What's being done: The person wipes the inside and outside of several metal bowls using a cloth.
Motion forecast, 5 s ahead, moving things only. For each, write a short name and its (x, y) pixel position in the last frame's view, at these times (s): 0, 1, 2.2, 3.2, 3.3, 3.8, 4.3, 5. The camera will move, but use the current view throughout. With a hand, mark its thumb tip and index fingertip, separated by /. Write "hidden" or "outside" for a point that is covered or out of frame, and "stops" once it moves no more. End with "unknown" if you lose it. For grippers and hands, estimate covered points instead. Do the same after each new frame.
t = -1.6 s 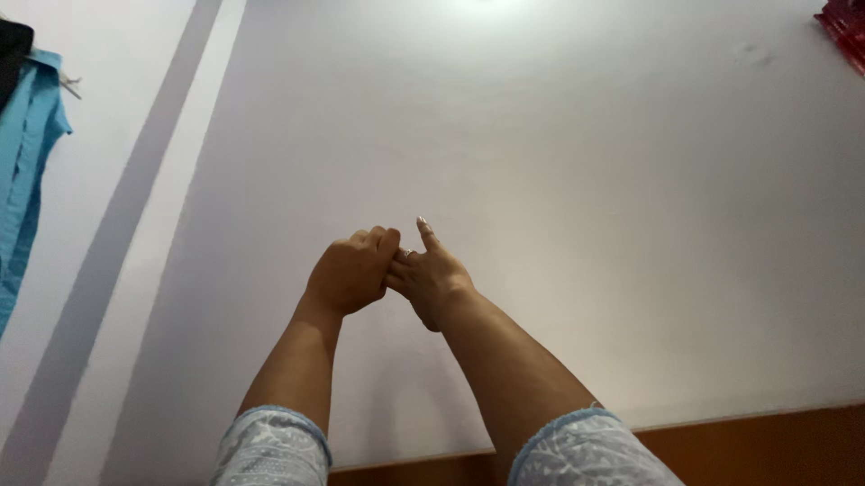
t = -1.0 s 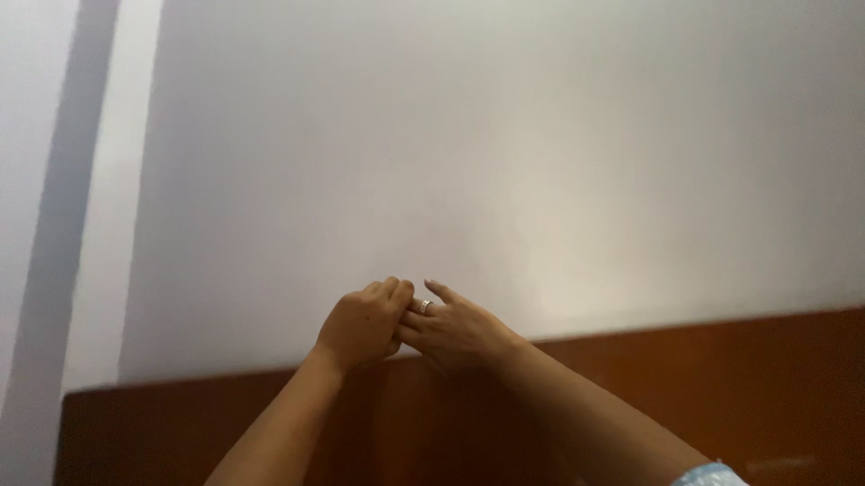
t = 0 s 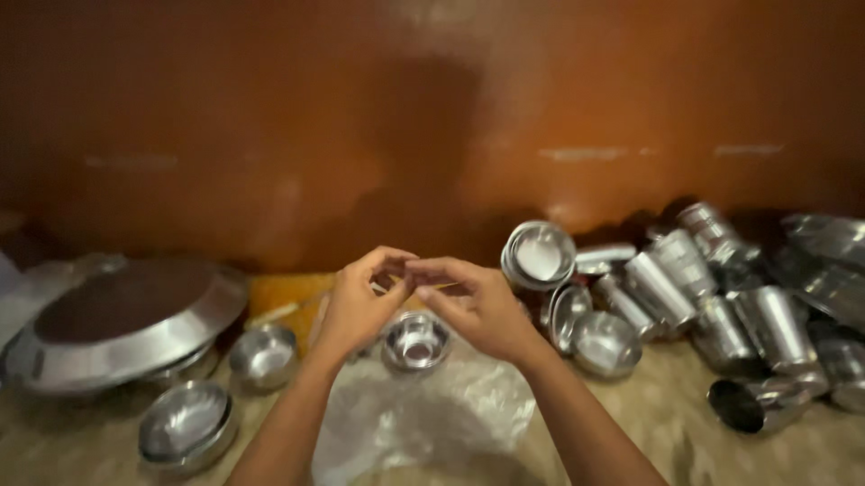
small steel bowl: (415, 342) (415, 342) (437, 349) (428, 333) (430, 338) (421, 348) (445, 331) (451, 328)
grey cloth: (365, 350) (365, 350) (418, 337) (412, 329) (414, 326) (404, 355) (417, 338) (433, 335)
left hand: (413, 277)/(413, 262) (380, 364)/(373, 344) (429, 357)/(414, 336) (409, 346)/(400, 322) (418, 347)/(413, 323) (410, 356)/(399, 347) (419, 342)/(414, 322) (385, 315)/(402, 305)
right hand: (421, 292)/(411, 265) (443, 389)/(444, 371) (462, 352)/(452, 326) (475, 334)/(470, 315) (478, 322)/(447, 328) (449, 363)/(442, 341) (490, 324)/(446, 333) (491, 318)/(449, 329)

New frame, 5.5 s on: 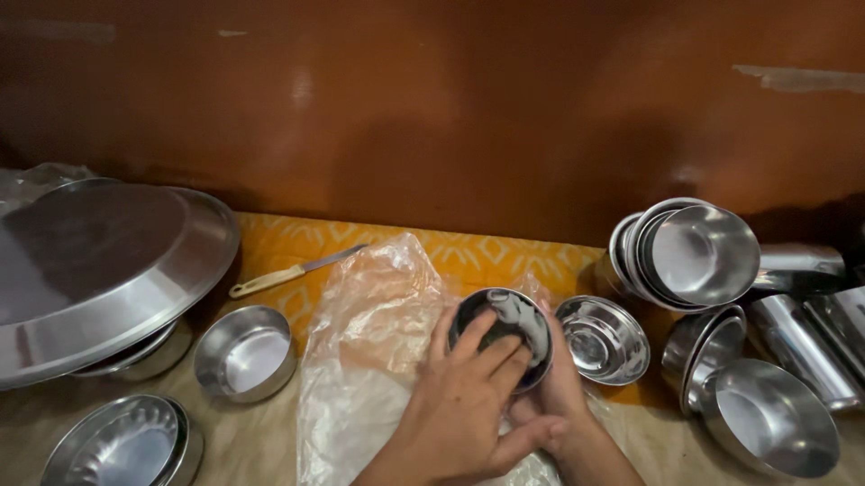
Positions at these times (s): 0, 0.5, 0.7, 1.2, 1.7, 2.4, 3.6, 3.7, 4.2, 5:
small steel bowl: (501, 339) (486, 334) (496, 337) (500, 342) (480, 341) (511, 333) (495, 352) (493, 356) (490, 360) (501, 344)
grey cloth: (508, 328) (470, 326) (514, 373) (461, 304) (438, 317) (499, 339) (456, 338) (454, 344) (452, 347) (463, 333)
left hand: (556, 422)/(520, 356) (551, 414)/(474, 355) (550, 417)/(509, 376) (485, 339)/(463, 309) (531, 396)/(460, 360) (557, 432)/(516, 362) (493, 371)/(423, 279) (495, 372)/(422, 277) (496, 373)/(416, 275) (475, 343)/(448, 311)
right hand: (547, 304)/(497, 307) (528, 314)/(485, 325) (540, 314)/(499, 328) (541, 306)/(492, 313) (526, 315)/(484, 322) (547, 306)/(505, 307) (537, 321)/(491, 320) (534, 323)/(489, 327) (528, 320)/(481, 330) (544, 308)/(485, 314)

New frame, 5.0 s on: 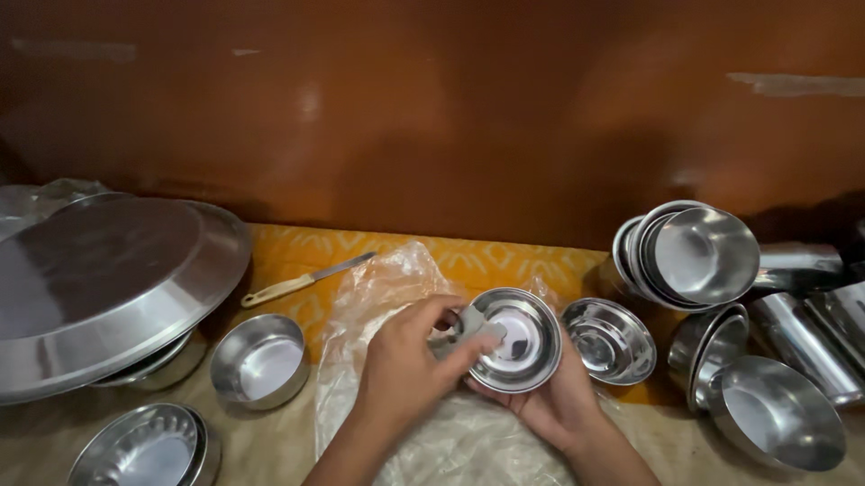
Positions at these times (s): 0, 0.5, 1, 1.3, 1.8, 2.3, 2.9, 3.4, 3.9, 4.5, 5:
small steel bowl: (510, 340) (500, 347) (506, 345) (504, 344) (499, 345) (503, 353) (493, 351) (499, 349) (493, 351) (498, 346) (495, 343)
grey cloth: (473, 329) (488, 340) (476, 361) (502, 356) (463, 362) (475, 341) (482, 373) (485, 367) (488, 373) (495, 388) (505, 332)
left hand: (485, 338)/(458, 308) (483, 358)/(466, 339) (506, 413)/(523, 375) (505, 404)/(512, 371) (513, 415)/(511, 369) (490, 361)/(467, 362) (498, 405)/(495, 390) (508, 403)/(509, 381) (500, 403)/(497, 389) (492, 373)/(494, 356) (498, 359)/(499, 347)
right hand: (551, 305)/(493, 312) (544, 310)/(500, 313) (547, 310)/(501, 316) (541, 315)/(492, 321) (540, 310)/(497, 318) (535, 314)/(491, 322) (528, 319)/(488, 329) (530, 319)/(496, 327) (531, 320)/(493, 327) (536, 314)/(495, 323) (535, 307)/(488, 311)

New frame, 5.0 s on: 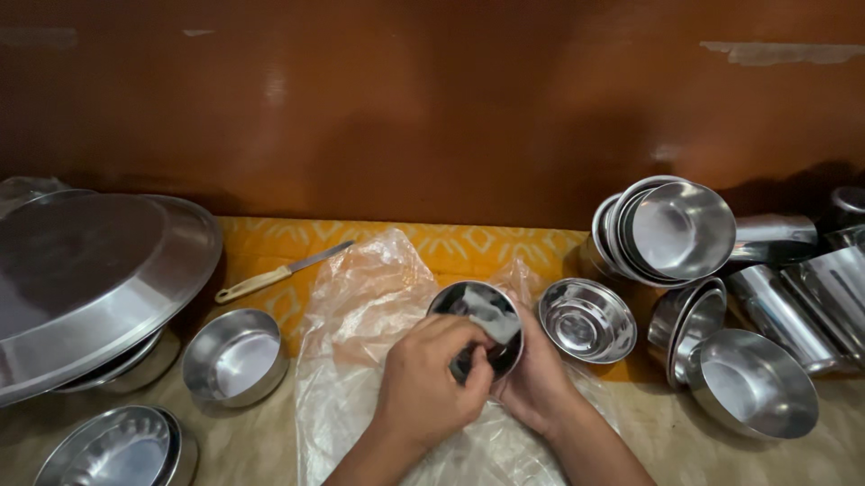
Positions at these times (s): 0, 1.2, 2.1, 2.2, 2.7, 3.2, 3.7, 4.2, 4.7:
small steel bowl: (476, 332) (480, 331) (461, 335) (456, 336) (446, 328) (456, 330) (446, 336) (466, 337) (476, 313)
grey cloth: (484, 321) (484, 330) (445, 336) (447, 337) (456, 342) (463, 335) (445, 340) (478, 355) (476, 372)
left hand: (477, 349)/(478, 337) (481, 348)/(471, 312) (452, 340)/(449, 306) (444, 335)/(442, 299) (449, 344)/(470, 323) (477, 376)/(465, 356) (441, 308)/(461, 316) (446, 307)/(454, 292) (487, 393)/(470, 325)
right hand: (515, 294)/(468, 300) (528, 300)/(470, 307) (483, 373)/(465, 289) (476, 380)/(455, 302) (502, 352)/(470, 292) (499, 302)/(460, 307) (491, 314)/(449, 311) (501, 307)/(456, 312) (514, 300)/(468, 311)

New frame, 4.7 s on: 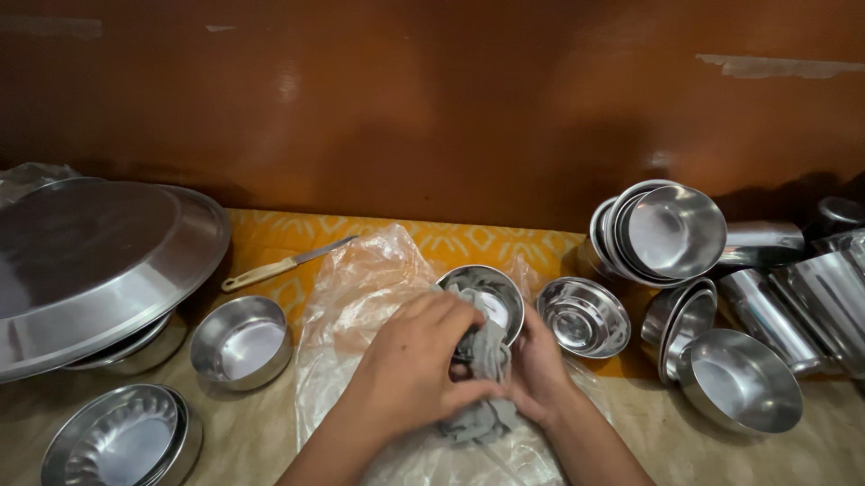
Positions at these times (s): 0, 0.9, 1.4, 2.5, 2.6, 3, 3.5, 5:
small steel bowl: (480, 312) (473, 320) (478, 334) (471, 338) (472, 341) (471, 337) (468, 343) (473, 351)
grey cloth: (481, 364) (480, 323) (496, 337) (491, 344) (484, 329) (485, 345) (486, 367) hidden
left hand: (491, 385)/(476, 320) (483, 361)/(479, 329) (493, 348)/(495, 323) (502, 355)/(493, 336) (491, 346)/(480, 328) (455, 349)/(454, 322) (496, 358)/(491, 340) (459, 361)/(461, 358)
right hand: (518, 300)/(473, 309) (514, 301)/(468, 305) (518, 301)/(473, 308) (514, 304)/(473, 314) (506, 304)/(467, 315) (506, 303)/(466, 330) (506, 301)/(471, 321) (497, 305)/(462, 326)

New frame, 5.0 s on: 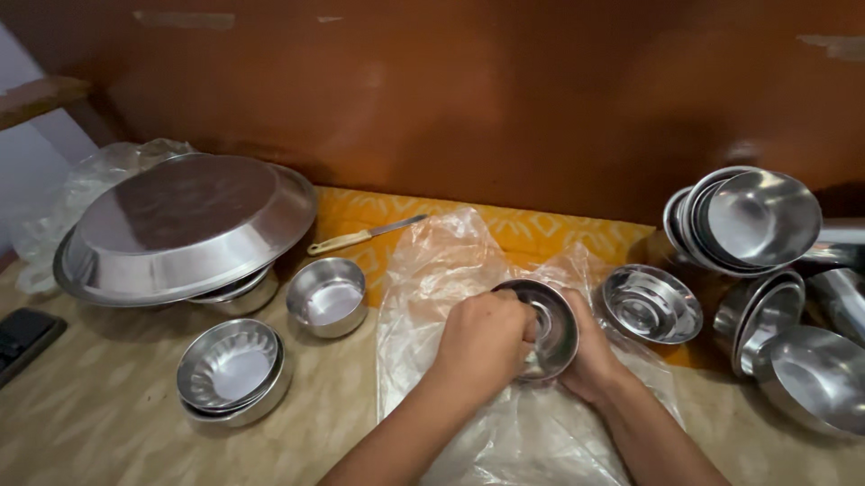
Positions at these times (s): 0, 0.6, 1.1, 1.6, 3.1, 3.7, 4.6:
small steel bowl: (534, 331) (531, 330) (545, 322) (564, 296) (554, 315) (535, 310) (499, 290)
grey cloth: hidden hidden (534, 353) hidden hidden (508, 316) (496, 331)
left hand: (522, 335)/(525, 332) (530, 352)/(533, 339) (542, 310)/(545, 297) (552, 312)/(537, 260) (544, 329)/(510, 260) (478, 247)/(505, 252) (467, 275)/(485, 270)
right hand: (560, 288)/(524, 306) (565, 293)/(532, 308) (572, 289)/(531, 294) (611, 290)/(565, 276) (599, 276)/(538, 276) (578, 277)/(531, 281) (566, 297)/(566, 260)

